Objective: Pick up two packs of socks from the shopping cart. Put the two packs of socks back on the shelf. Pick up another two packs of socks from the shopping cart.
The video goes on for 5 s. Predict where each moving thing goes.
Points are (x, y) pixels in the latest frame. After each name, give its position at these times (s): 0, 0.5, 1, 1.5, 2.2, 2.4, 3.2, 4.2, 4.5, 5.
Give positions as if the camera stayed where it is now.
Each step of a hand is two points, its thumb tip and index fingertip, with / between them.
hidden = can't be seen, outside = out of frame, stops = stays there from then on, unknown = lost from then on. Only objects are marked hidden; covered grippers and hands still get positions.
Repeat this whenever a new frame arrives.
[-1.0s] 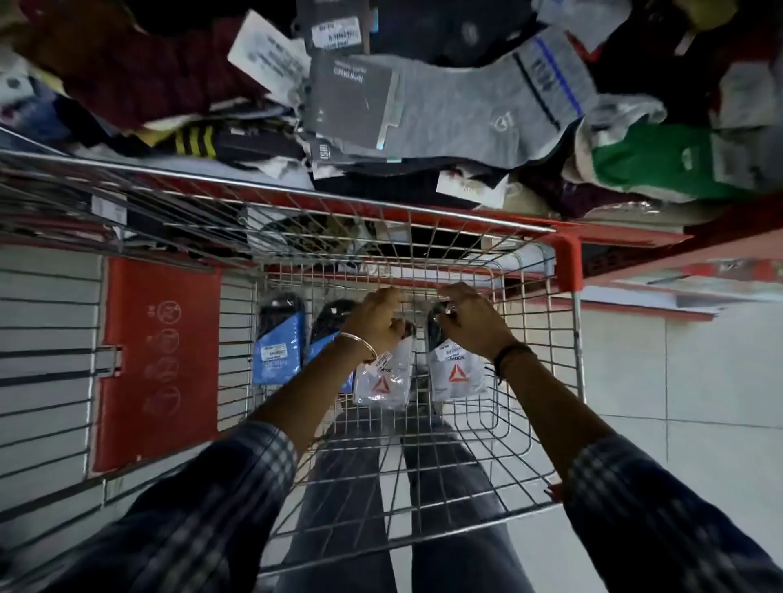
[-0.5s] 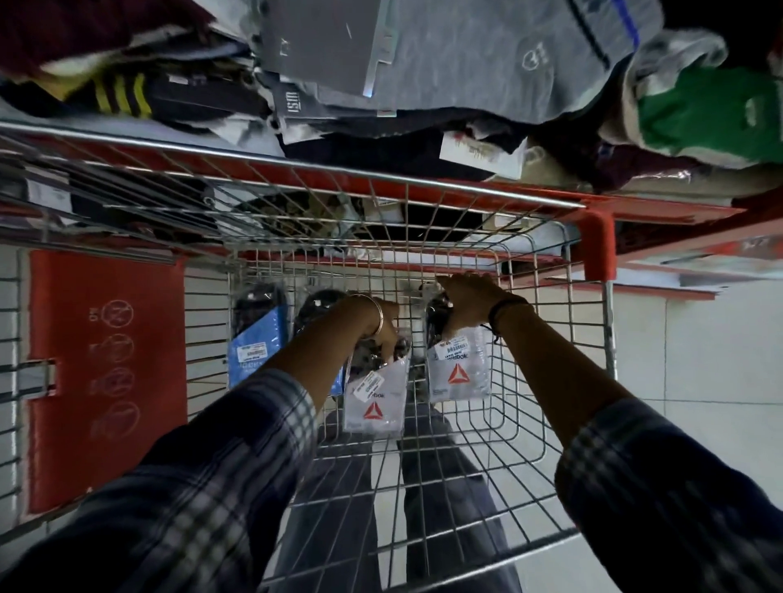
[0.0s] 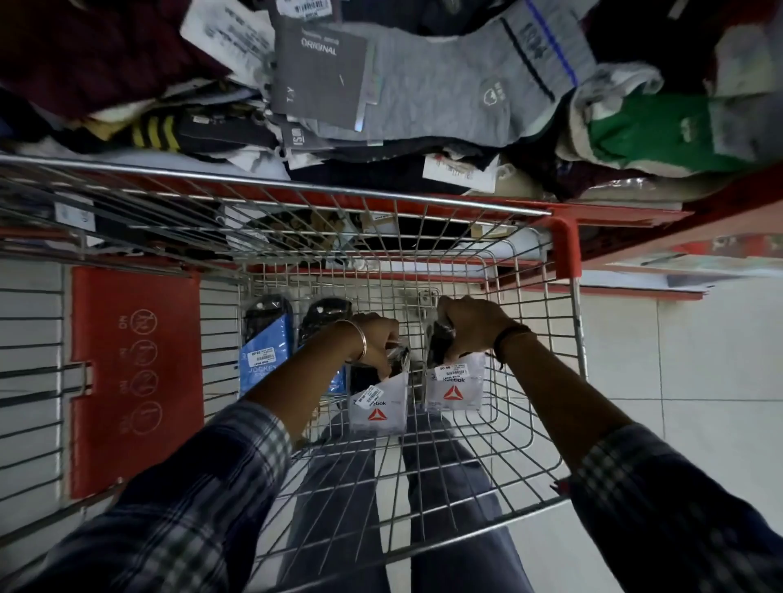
grey and black Reebok sock pack: (379, 390) (386, 345) (337, 226) hidden hidden hidden hidden hidden hidden hidden
grey and black Reebok sock pack: (454, 364) (479, 337) (680, 227) hidden hidden hidden hidden hidden hidden hidden
left hand: (388, 378)/(392, 344) (394, 345)/(396, 279) (368, 183)/outside unknown
right hand: (447, 362)/(445, 322) (471, 336)/(456, 267) (667, 224)/outside unknown

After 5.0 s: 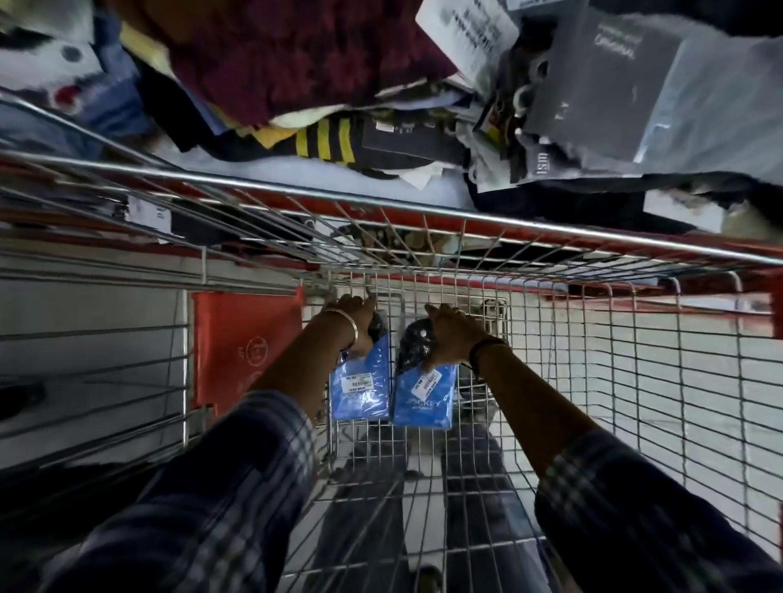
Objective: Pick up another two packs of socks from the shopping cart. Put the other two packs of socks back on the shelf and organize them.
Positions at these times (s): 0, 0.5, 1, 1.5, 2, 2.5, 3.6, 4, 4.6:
blue and black Jockey sock pack: (361, 370) (369, 395) (405, 367) hidden hidden hidden hidden hidden hidden
blue and black Jockey sock pack: (425, 375) (438, 399) (564, 390) hidden hidden hidden hidden hidden hidden
left hand: (359, 353)/(372, 295) (363, 398)/(369, 352) (390, 357)/(397, 275) unknown
right hand: (419, 376)/(424, 314) (423, 397)/(438, 346) (556, 371)/(557, 286) unknown

